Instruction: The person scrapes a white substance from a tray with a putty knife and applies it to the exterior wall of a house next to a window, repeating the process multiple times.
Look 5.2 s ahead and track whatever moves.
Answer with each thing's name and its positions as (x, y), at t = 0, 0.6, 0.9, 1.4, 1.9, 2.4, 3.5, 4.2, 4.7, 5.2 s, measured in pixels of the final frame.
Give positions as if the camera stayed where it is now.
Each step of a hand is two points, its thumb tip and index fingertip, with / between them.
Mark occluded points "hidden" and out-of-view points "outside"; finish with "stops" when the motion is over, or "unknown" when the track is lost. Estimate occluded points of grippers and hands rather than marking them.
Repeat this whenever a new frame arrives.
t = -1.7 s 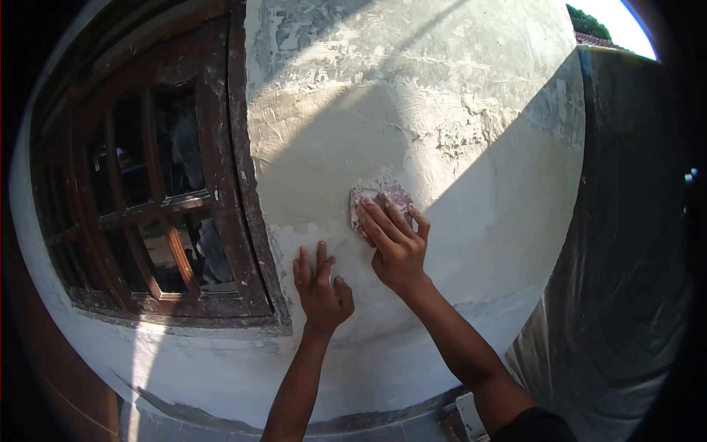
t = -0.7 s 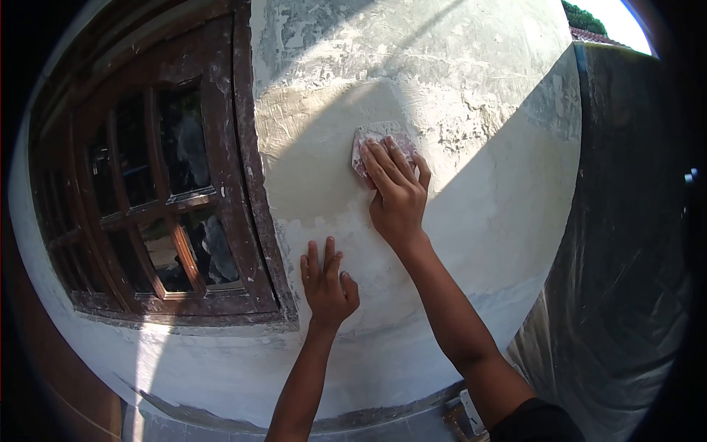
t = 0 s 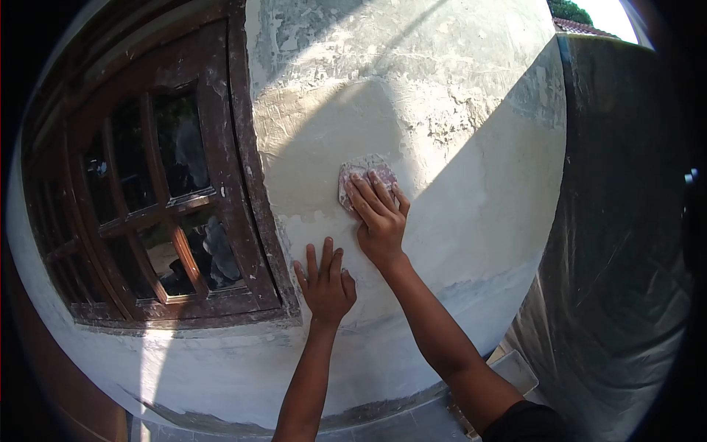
pink plastic putty scraper: (366, 183) (377, 163) (387, 248) (394, 222) (370, 130) (374, 129) (427, 281) (528, 390) (516, 387) (517, 389)
left hand: (341, 272)/(336, 250) (343, 273)/(336, 251) (343, 272)/(337, 251) (343, 273)/(338, 252) (343, 274)/(336, 251) (344, 274)/(337, 249) (389, 358)/(374, 332) (484, 419)/(469, 418) (477, 415)/(478, 418) (475, 416)/(481, 416)
right hand: (366, 208)/(349, 186) (373, 186)/(360, 165) (387, 268)/(374, 253) (394, 240)/(382, 224) (379, 155)/(356, 132) (385, 157)/(358, 129) (428, 296)/(417, 286) (530, 390)/(528, 388) (519, 385)/(515, 386) (522, 386)/(516, 388)

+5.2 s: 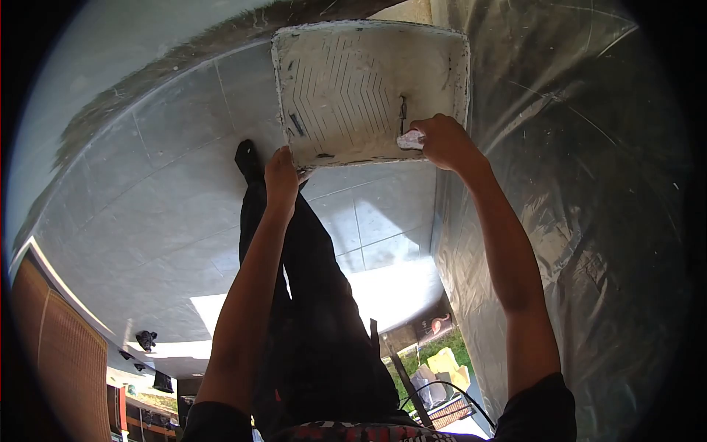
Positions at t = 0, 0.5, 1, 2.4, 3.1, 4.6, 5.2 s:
pink plastic putty scraper: (411, 139) (396, 137) (392, 137) (420, 80) (398, 88) (357, 112) (346, 116)
right hand: (426, 142)/(410, 132) (409, 140)/(397, 133) (403, 141)/(389, 133) (425, 88)/(417, 76) (399, 105)/(395, 92) (361, 133)/(357, 108) (354, 134)/(349, 115)

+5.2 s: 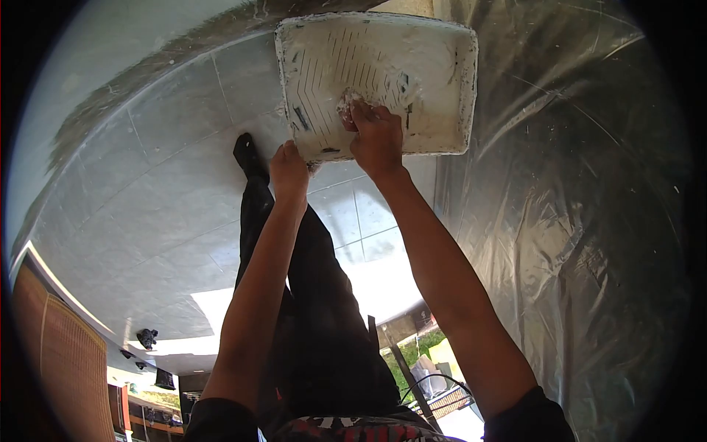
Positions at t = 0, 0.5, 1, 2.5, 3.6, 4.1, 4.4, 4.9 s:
pink plastic putty scraper: (352, 109) (360, 81) (354, 93) (398, 159) (398, 146) (403, 114) (398, 129) (387, 134)
right hand: (360, 128)/(356, 109) (365, 98)/(361, 78) (361, 116)/(358, 89) (404, 179)/(393, 156) (413, 148)/(403, 137) (408, 111)/(402, 99) (406, 129)/(397, 117) (404, 132)/(383, 124)

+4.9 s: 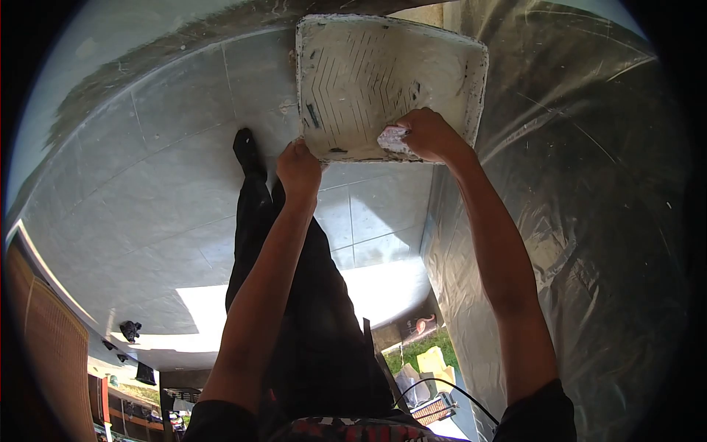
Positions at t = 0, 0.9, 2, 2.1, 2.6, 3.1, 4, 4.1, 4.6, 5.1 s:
pink plastic putty scraper: (395, 138) (461, 161) hidden hidden hidden hidden hidden hidden hidden hidden
left hand: (299, 143)/(310, 143) (297, 139)/(285, 126) unknown
right hand: (412, 138)/(392, 129) (479, 174)/(467, 148) unknown

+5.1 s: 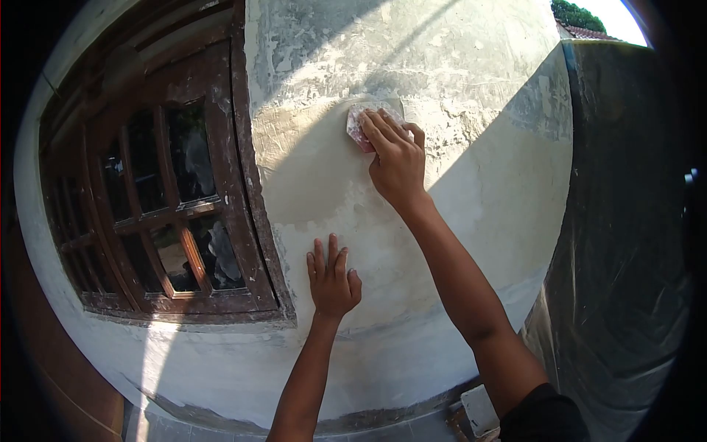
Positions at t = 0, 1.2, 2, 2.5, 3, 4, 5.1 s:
pink plastic putty scraper: (371, 125) (374, 140) (405, 152) (388, 128) (410, 233) (418, 230) (400, 220)
left hand: (351, 271)/(342, 248) (358, 285)/(352, 249) (357, 288)/(353, 255) (355, 290)/(353, 257) (350, 300)/(355, 263) (349, 299)/(354, 267) (346, 306)/(349, 276)
right hand: (387, 150)/(367, 120) (385, 163)/(365, 132) (412, 169)/(398, 147) (399, 148)/(379, 121) (418, 250)/(415, 235) (424, 234)/(425, 224) (403, 221)/(408, 214)

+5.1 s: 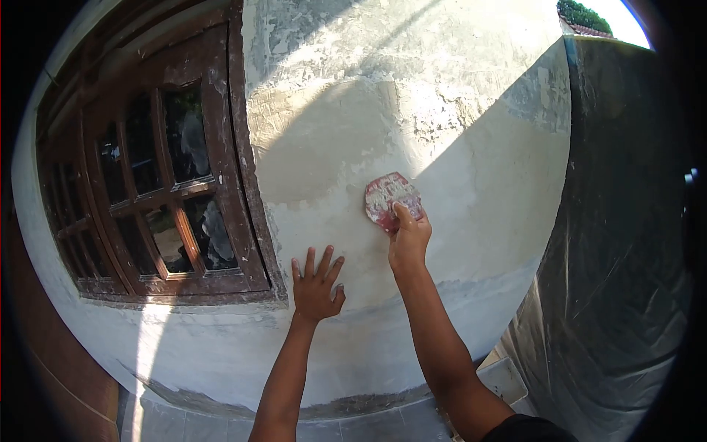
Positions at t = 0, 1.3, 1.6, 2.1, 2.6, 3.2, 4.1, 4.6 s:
pink plastic putty scraper: (392, 202) (506, 395) (495, 402) (492, 405) (483, 401) (486, 408) (502, 399) (507, 372)
left hand: (338, 287)/(340, 257) (464, 424)/(451, 423) (460, 419)/(453, 423) (464, 415)/(461, 419) (462, 415)/(461, 419) (461, 416)/(460, 420) (462, 412)/(457, 420) (470, 377)/(451, 373)
right hand: (395, 202)/(400, 196) (511, 393)/(505, 392) (501, 399)/(493, 401) (498, 403)/(493, 406) (485, 400)/(479, 402) (491, 406)/(484, 408) (502, 397)/(499, 397) (510, 369)/(505, 366)

